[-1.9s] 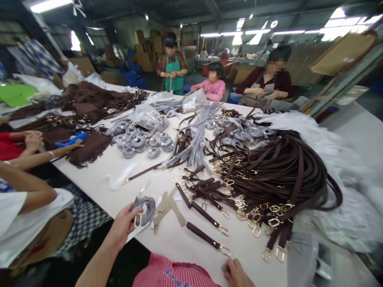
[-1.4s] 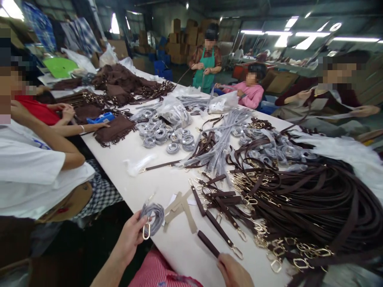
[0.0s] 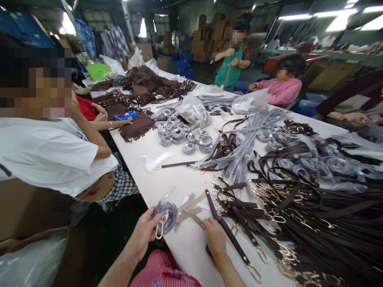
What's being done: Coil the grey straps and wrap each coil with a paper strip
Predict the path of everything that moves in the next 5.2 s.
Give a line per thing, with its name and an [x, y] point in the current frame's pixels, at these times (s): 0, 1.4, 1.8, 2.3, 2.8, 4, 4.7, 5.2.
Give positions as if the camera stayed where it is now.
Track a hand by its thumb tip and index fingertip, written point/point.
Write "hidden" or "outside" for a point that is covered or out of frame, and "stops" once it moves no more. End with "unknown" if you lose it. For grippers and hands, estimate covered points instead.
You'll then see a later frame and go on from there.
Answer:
coiled grey strap with gold clasp: [165, 217] [186, 220] [218, 228] [235, 237] [249, 243] [236, 263] outside outside
white and tan paper strip: [196, 218] [222, 226] [272, 285] [244, 273] [241, 274] [241, 285] outside outside
left hand: [166, 213]/[166, 209] [186, 220]/[189, 210] [217, 231]/[220, 218] [232, 242]/[236, 227] [245, 251]/[252, 237] [230, 262]/[230, 258] outside outside
right hand: [205, 225]/[203, 228] [220, 234]/[219, 231] [265, 254]/[253, 254] [241, 244]/[230, 250] [241, 246]/[228, 249] [239, 274]/[240, 275] [251, 284]/outside [253, 284]/outside

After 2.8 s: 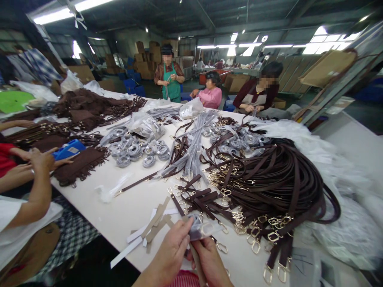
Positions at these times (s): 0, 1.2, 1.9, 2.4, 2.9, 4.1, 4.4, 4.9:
coiled grey strap with gold clasp: [196, 227] [191, 251] [194, 277] [199, 277] [201, 277] [193, 252] [197, 249] [202, 267]
white and tan paper strip: [196, 258] [197, 268] [200, 280] [203, 277] [205, 277] [190, 245] [194, 237] [198, 249]
left hand: [190, 235]/[197, 221] [187, 253]/[188, 249] [199, 283]/[202, 286] [196, 283]/[202, 285] outside/[199, 283] [191, 252]/[189, 245] [194, 240]/[191, 238] [198, 253]/[194, 249]
right hand: [191, 233]/[187, 243] [190, 259]/[197, 260] [202, 262]/[199, 273] [205, 260]/[202, 269] [204, 256]/[205, 267] [220, 260]/[217, 266] [208, 258]/[203, 258] [204, 258]/[201, 258]

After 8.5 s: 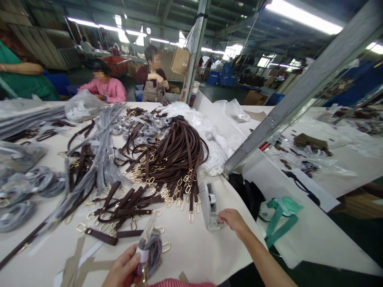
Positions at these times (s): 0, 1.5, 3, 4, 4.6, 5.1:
coiled grey strap with gold clasp: [150, 250] [153, 248] [152, 238] [153, 253] [154, 257] [153, 257]
white and tan paper strip: [142, 255] [149, 250] [154, 249] [159, 259] stops
left hand: [141, 252]/[148, 250] [147, 248]/[152, 250] [151, 262]/[156, 247] [133, 278]/[145, 259] [138, 271]/[146, 269] [142, 260]/[141, 263]
right hand: [217, 210]/[221, 218] [155, 249]/[162, 259] [154, 254]/[155, 253] [161, 260]/[161, 249] [164, 258]/[161, 256] [158, 257]/[155, 253]

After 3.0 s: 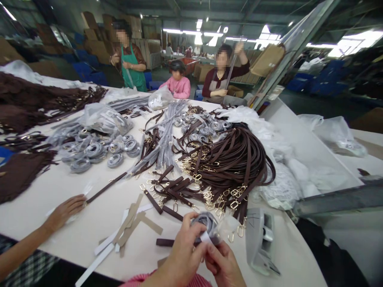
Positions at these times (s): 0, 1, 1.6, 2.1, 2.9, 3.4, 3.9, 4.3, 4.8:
coiled grey strap with gold clasp: [205, 228] [208, 241] [207, 246] [204, 244] [204, 243] [203, 245] [203, 238] [199, 240] [199, 245]
white and tan paper strip: [206, 238] [214, 252] [213, 251] [210, 248] [212, 248] [208, 250] [201, 242] [202, 247] [200, 250]
left hand: [204, 248]/[211, 239] [191, 249]/[202, 242] [195, 247]/[202, 252] [194, 240]/[193, 241] [185, 225]/[188, 240] [195, 242]/[191, 247] [195, 241]/[197, 249] [195, 249]/[200, 257] [199, 253]/[194, 250]
right hand: [207, 244]/[202, 242] [216, 254]/[211, 243] [217, 254]/[209, 249] [211, 249]/[204, 242] [214, 250]/[207, 243] [211, 253]/[205, 244] [200, 242]/[198, 243] [201, 245]/[197, 246] [198, 251]/[195, 250]

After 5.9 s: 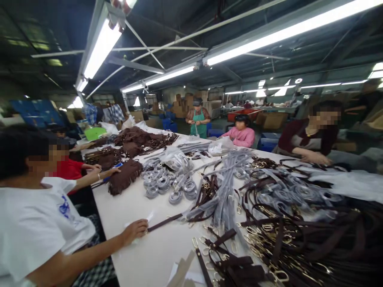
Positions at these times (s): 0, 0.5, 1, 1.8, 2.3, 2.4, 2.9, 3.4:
coiled grey strap with gold clasp: hidden [179, 210] [229, 267] [196, 255] hidden hidden hidden hidden
white and tan paper strip: hidden hidden [217, 268] [188, 254] hidden hidden hidden hidden
loose bunch of paper strips: [183, 273] [183, 273] [183, 273] [183, 273] [183, 273] [177, 281] [177, 286] [179, 279]
left hand: [145, 229]/[148, 223] [179, 211]/[179, 213] [226, 270]/[224, 254] [196, 238]/[193, 247] [179, 266]/[178, 254] outside/[172, 274] [169, 286]/[168, 278] outside/[153, 286]

